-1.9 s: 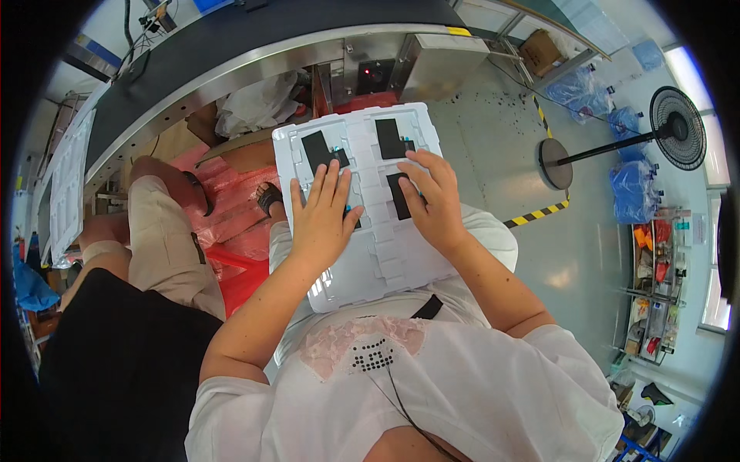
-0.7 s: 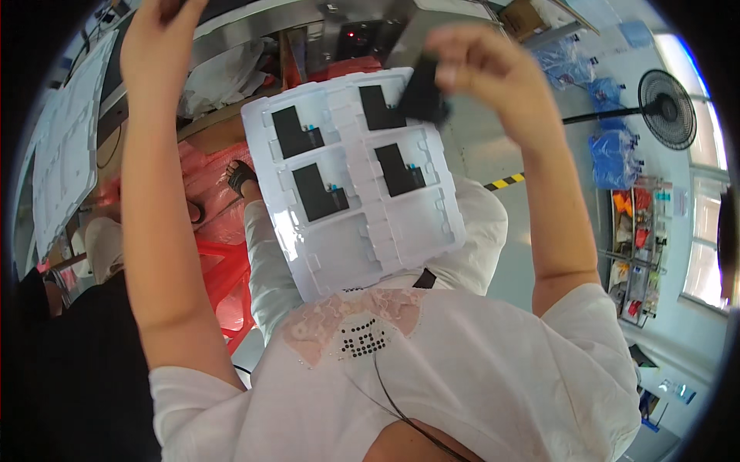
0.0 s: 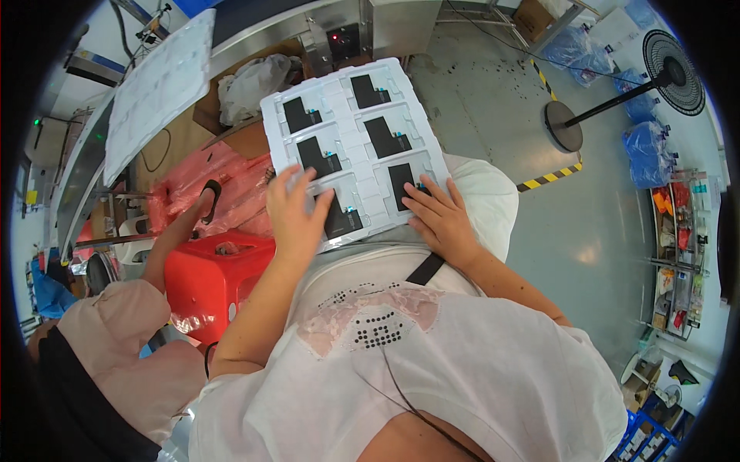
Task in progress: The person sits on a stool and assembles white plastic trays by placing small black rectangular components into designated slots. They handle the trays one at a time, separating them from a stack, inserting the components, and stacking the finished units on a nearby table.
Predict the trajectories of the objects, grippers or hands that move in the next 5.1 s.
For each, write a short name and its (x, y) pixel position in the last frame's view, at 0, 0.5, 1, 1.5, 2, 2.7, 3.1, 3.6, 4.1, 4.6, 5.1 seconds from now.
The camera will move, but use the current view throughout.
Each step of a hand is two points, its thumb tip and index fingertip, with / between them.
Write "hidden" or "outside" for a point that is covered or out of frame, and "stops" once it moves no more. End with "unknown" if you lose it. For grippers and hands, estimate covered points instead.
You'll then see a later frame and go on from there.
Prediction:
black rectangular component: (404, 187) (424, 192) (424, 192) hidden hidden hidden hidden hidden hidden hidden hidden
empty white plastic tray: (160, 92) (193, 67) (330, 180) (359, 150) (351, 155) (395, 146) (386, 152) (386, 152) (389, 150) (393, 127) (397, 129)
stack of filled white trays: (353, 152) (353, 152) (353, 152) (353, 152) (353, 152) (353, 152) (353, 152) (353, 152) (388, 161) (391, 152) (403, 146)
left hand: (325, 190)/(311, 172) (166, 119)/(176, 107) (239, 185)/(252, 181) (275, 168)/(282, 168) (263, 168)/(272, 164) (405, 74)/(399, 65) (418, 123)/(407, 119) (406, 181)/(436, 159) (408, 182)/(440, 167) (395, 170)/(441, 154) (395, 173)/(439, 153)
right hand: (412, 221)/(409, 202) (425, 215)/(430, 198) (443, 151)/(443, 135) (414, 126)/(430, 142) (439, 147)/(427, 158) (466, 125)/(454, 127) (483, 131)/(472, 130) (481, 135)/(470, 134) (478, 136)/(468, 137) (421, 153)/(417, 137) (397, 152)/(400, 131)

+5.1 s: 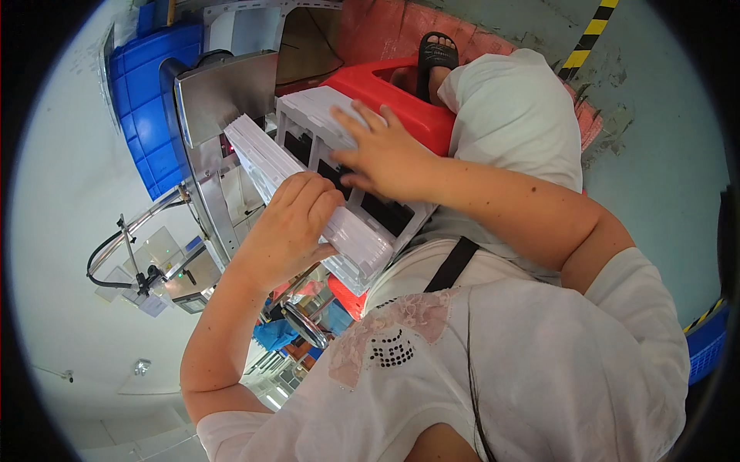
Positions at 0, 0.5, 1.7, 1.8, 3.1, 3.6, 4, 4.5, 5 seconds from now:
empty white plastic tray: (298, 214) (327, 205) (327, 206) (327, 206) (327, 206) (313, 206) (311, 213) (326, 212) (334, 187)
stack of filled white trays: (338, 188) (364, 177) (368, 162) (368, 162) (368, 162) (350, 169) (341, 177) (361, 176) (436, 193)
left hand: (325, 253)/(342, 201) (357, 224)/(379, 174) (330, 116)/(329, 113) (329, 117)/(329, 112) (343, 118)/(329, 119) (328, 119)/(319, 121) (313, 125)/(306, 133) (338, 111)/(332, 118) (333, 157)/(318, 134)
right hand: (351, 181)/(339, 154) (359, 112)/(370, 109) (391, 72)/(389, 84) (385, 76)/(388, 85) (354, 168)/(376, 159) (372, 165)/(358, 161) (387, 157)/(357, 153) (352, 77)/(352, 62) (400, 44)/(402, 53)

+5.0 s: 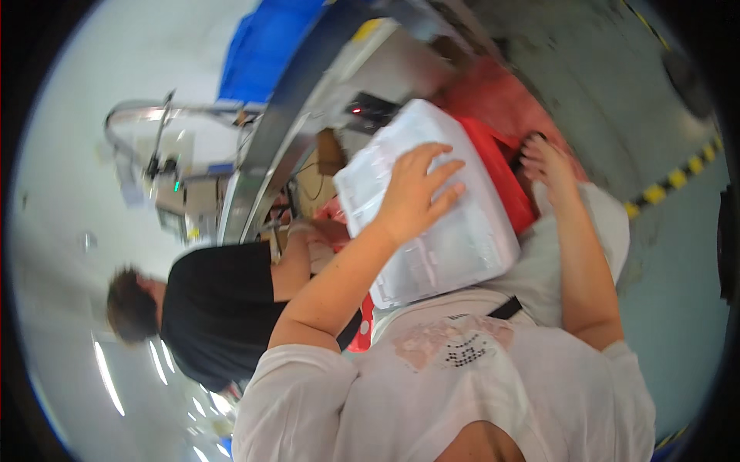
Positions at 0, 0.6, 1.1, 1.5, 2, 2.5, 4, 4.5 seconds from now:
left hand: (461, 187)/(461, 161) (386, 232)/(409, 225) (397, 231)/(400, 215) (423, 259)/(400, 235) (423, 257)/(402, 232) (424, 255)/(401, 228) (418, 253)/(401, 226) (415, 252)/(399, 224)
right hand: (536, 136)/(528, 140) (535, 138)/(522, 153) (485, 187)/(498, 161) (506, 220)/(527, 187) (503, 213)/(527, 184) (500, 214)/(523, 184) (501, 219)/(529, 186) (493, 220)/(519, 191)

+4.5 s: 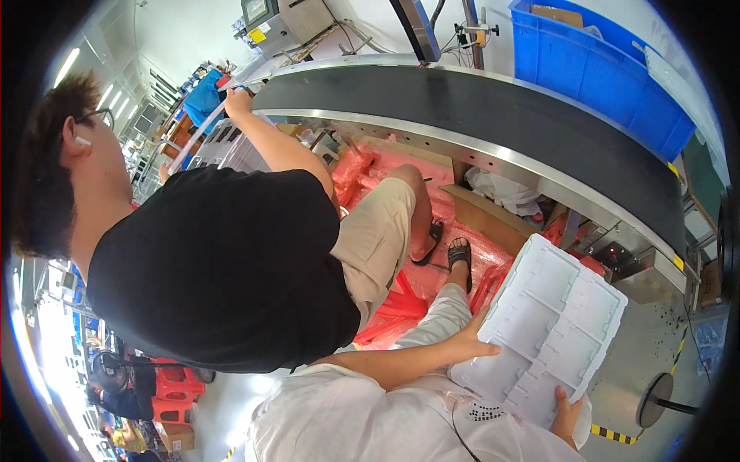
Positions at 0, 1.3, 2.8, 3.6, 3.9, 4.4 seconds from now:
left hand: (498, 352)/(496, 305) (490, 331)/(494, 307) (498, 336)/(502, 304) (494, 334)/(493, 295) (554, 355)/(567, 304) (553, 318)/(558, 287)

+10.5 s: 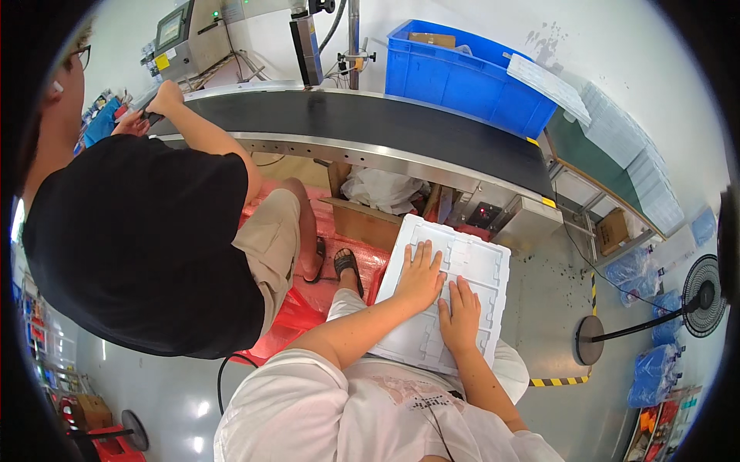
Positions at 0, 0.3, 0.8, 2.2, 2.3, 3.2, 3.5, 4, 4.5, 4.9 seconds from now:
right hand: (443, 304)/(452, 284) (444, 304)/(453, 285) (443, 303)/(453, 284) (437, 304)/(451, 283) (438, 306)/(452, 284) (481, 342)/(489, 334) (478, 345)/(490, 337) (449, 336)/(470, 317) stops

